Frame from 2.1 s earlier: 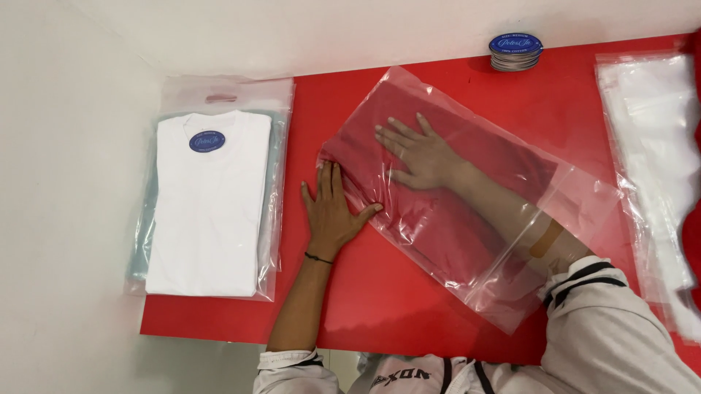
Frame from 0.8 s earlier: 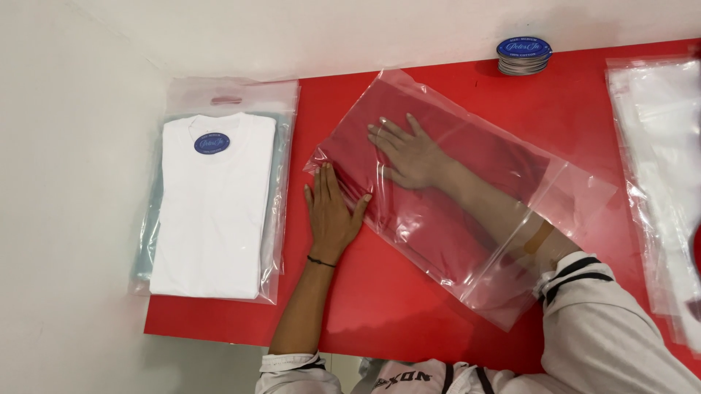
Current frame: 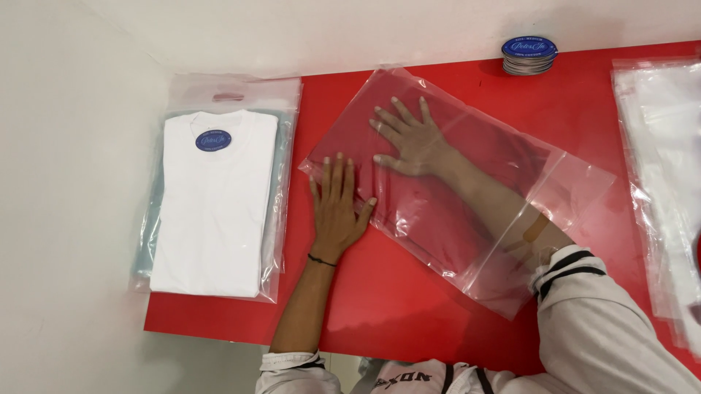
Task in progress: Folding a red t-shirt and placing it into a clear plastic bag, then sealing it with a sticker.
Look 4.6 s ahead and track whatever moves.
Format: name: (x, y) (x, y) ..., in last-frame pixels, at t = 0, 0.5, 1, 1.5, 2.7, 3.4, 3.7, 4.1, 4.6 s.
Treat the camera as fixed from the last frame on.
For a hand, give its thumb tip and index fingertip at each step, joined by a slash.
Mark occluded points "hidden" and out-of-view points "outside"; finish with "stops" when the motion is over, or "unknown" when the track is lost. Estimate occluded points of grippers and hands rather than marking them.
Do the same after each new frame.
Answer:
clear plastic zip bag: (458, 193) (443, 178) (425, 171) (421, 165) stops
folded red t-shirt: (434, 181) (419, 170) (404, 166) (399, 164) stops
blue oval label: (529, 47) (529, 47) (529, 47) (529, 47) (537, 41) (547, 43) (535, 40) (547, 19) (530, 71)
left hand: (374, 197)/(347, 161) (369, 198)/(346, 169) (374, 201)/(354, 165) (368, 195)/(347, 173) (372, 197)/(347, 164) (361, 189)/(351, 168) stops
right hand: (374, 161)/(371, 121) (403, 180)/(401, 135) (496, 185)/(500, 140) (526, 157)/(527, 127) (542, 38)/(562, 28) (561, 40)/(566, 43) (549, 32)/(554, 31) (566, 20)/(569, 17) (552, 73)/(549, 51)

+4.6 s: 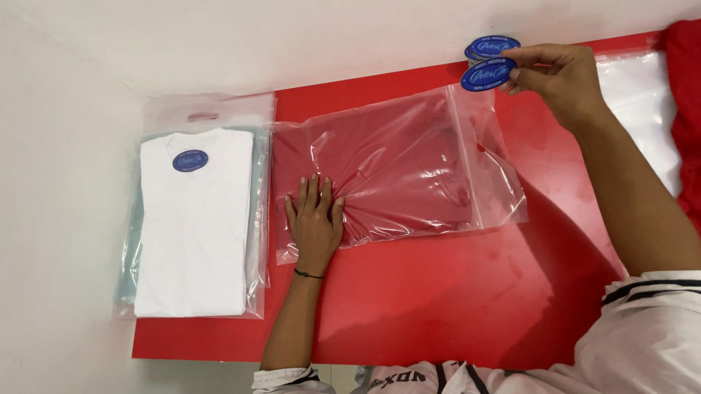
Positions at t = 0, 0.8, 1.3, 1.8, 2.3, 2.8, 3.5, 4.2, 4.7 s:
clear plastic zip bag: (394, 173) (393, 172) (394, 168) (393, 169) (394, 169) (395, 171) (405, 195) (418, 201) (443, 211)
folded red t-shirt: (373, 174) (373, 173) (374, 171) (373, 171) (374, 171) (374, 172) (396, 203) (416, 214) (444, 226)
blue oval label: (489, 74) (477, 90) (494, 141) (435, 150) (431, 157) (429, 161) (434, 160) (431, 144) (429, 149)
left hand: (339, 200)/(328, 179) (337, 200)/(328, 179) (332, 199)/(327, 179) (332, 199)/(328, 179) (333, 199)/(328, 179) (335, 199)/(329, 179) (349, 209)/(335, 196) (388, 191)/(373, 167) (369, 126)/(358, 133)
right hand: (510, 74)/(505, 54) (505, 96)/(491, 71) (518, 131)/(508, 131) (461, 153)/(454, 152) (458, 161)/(463, 157) (468, 163)/(465, 147) (501, 123)/(516, 89) (453, 148)/(448, 117) (431, 159)/(429, 128)

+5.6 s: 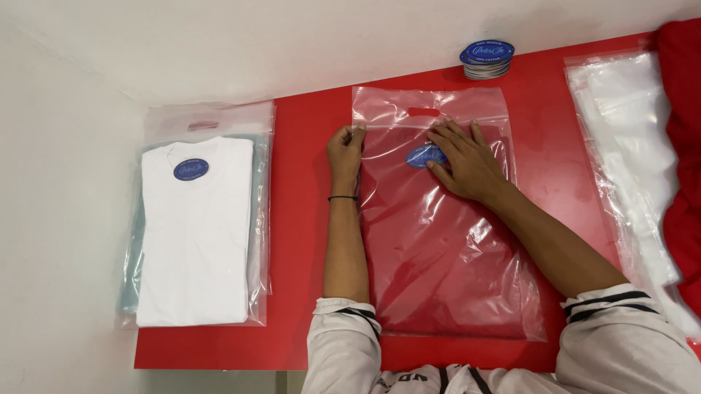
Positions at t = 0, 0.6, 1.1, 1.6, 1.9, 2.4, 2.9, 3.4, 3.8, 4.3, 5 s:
left hand: (363, 128)/(365, 136) (380, 128)/(378, 128) (381, 129)/(380, 127) (376, 128)/(375, 134) (380, 128)/(378, 134) (388, 130)/(384, 129) (386, 129)/(382, 128) (385, 130)/(380, 127) (387, 129)/(381, 127) (383, 126)/(380, 127) (379, 125)/(379, 129)
right hand: (427, 164)/(427, 134) (427, 153)/(430, 119) (397, 135)/(391, 109) (394, 134)/(393, 122) (396, 134)/(394, 124) (393, 137)/(394, 128) (389, 135)/(392, 122) (387, 135)/(386, 121) (410, 136)/(406, 122) (410, 124)/(410, 115) (429, 106)/(429, 88)

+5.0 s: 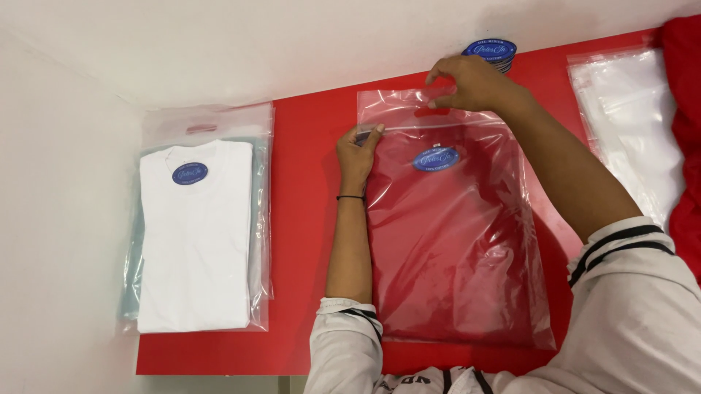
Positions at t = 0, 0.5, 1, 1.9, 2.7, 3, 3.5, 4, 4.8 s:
right hand: (432, 106)/(431, 87) (436, 97)/(434, 91) (439, 111)/(449, 109) (414, 123)/(415, 113) (406, 131)/(405, 128) (403, 130)/(415, 126) (400, 137)/(404, 125) (416, 135)/(415, 126) (430, 134)/(430, 122)

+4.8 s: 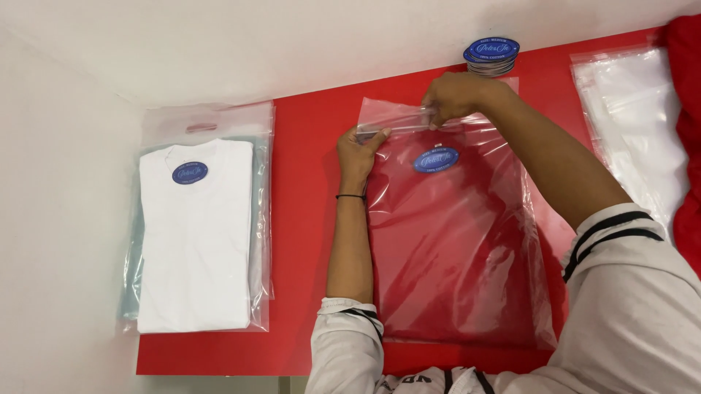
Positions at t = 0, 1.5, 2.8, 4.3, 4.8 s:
clear plastic zip bag: (451, 216) (452, 215) (451, 208) (410, 190) (414, 195)
folded red t-shirt: (451, 232) (452, 232) (453, 224) (421, 200) (424, 205)
blue oval label: (436, 160) (436, 159) (431, 149) (363, 146) (368, 149)
left hand: (391, 132)/(383, 128) (390, 131)/(383, 128) (417, 142)/(406, 117) (385, 157)/(360, 132) (390, 162)/(367, 136)
right hand: (432, 133)/(432, 121) (441, 130)/(436, 123) (461, 247)/(475, 183) (423, 212)/(441, 162) (401, 160)/(394, 126)

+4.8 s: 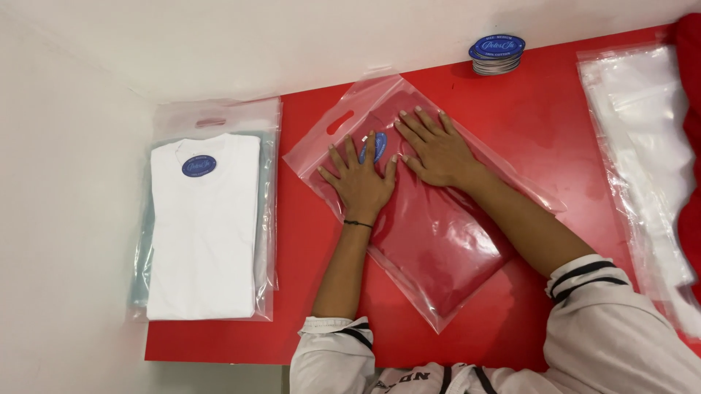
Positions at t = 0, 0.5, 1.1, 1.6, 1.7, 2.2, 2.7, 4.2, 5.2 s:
clear plastic zip bag: (417, 194) (418, 193) (422, 199) (423, 201) (420, 204) (421, 210) (414, 210) stops
folded red t-shirt: (427, 204) (428, 203) (431, 211) (431, 213) (428, 217) (428, 223) (421, 222) stops
blue oval label: (372, 148) (374, 146) (382, 149) (385, 151) (389, 154) (388, 159) stops
left hand: (394, 161)/(372, 135) (392, 159)/(371, 133) (398, 162)/(373, 133) (401, 165)/(378, 134) (403, 168)/(381, 136) (365, 152)/(358, 141) (363, 152)/(359, 145) (370, 148)/(358, 124) (386, 105)/(385, 102)
right hand: (404, 159)/(398, 125) (412, 179)/(414, 138) (416, 274)/(413, 213) (431, 244)/(439, 187) (434, 237)/(439, 191) (437, 101)/(448, 97) (427, 95)/(436, 89) (415, 113)/(421, 91) (418, 108)/(424, 99)

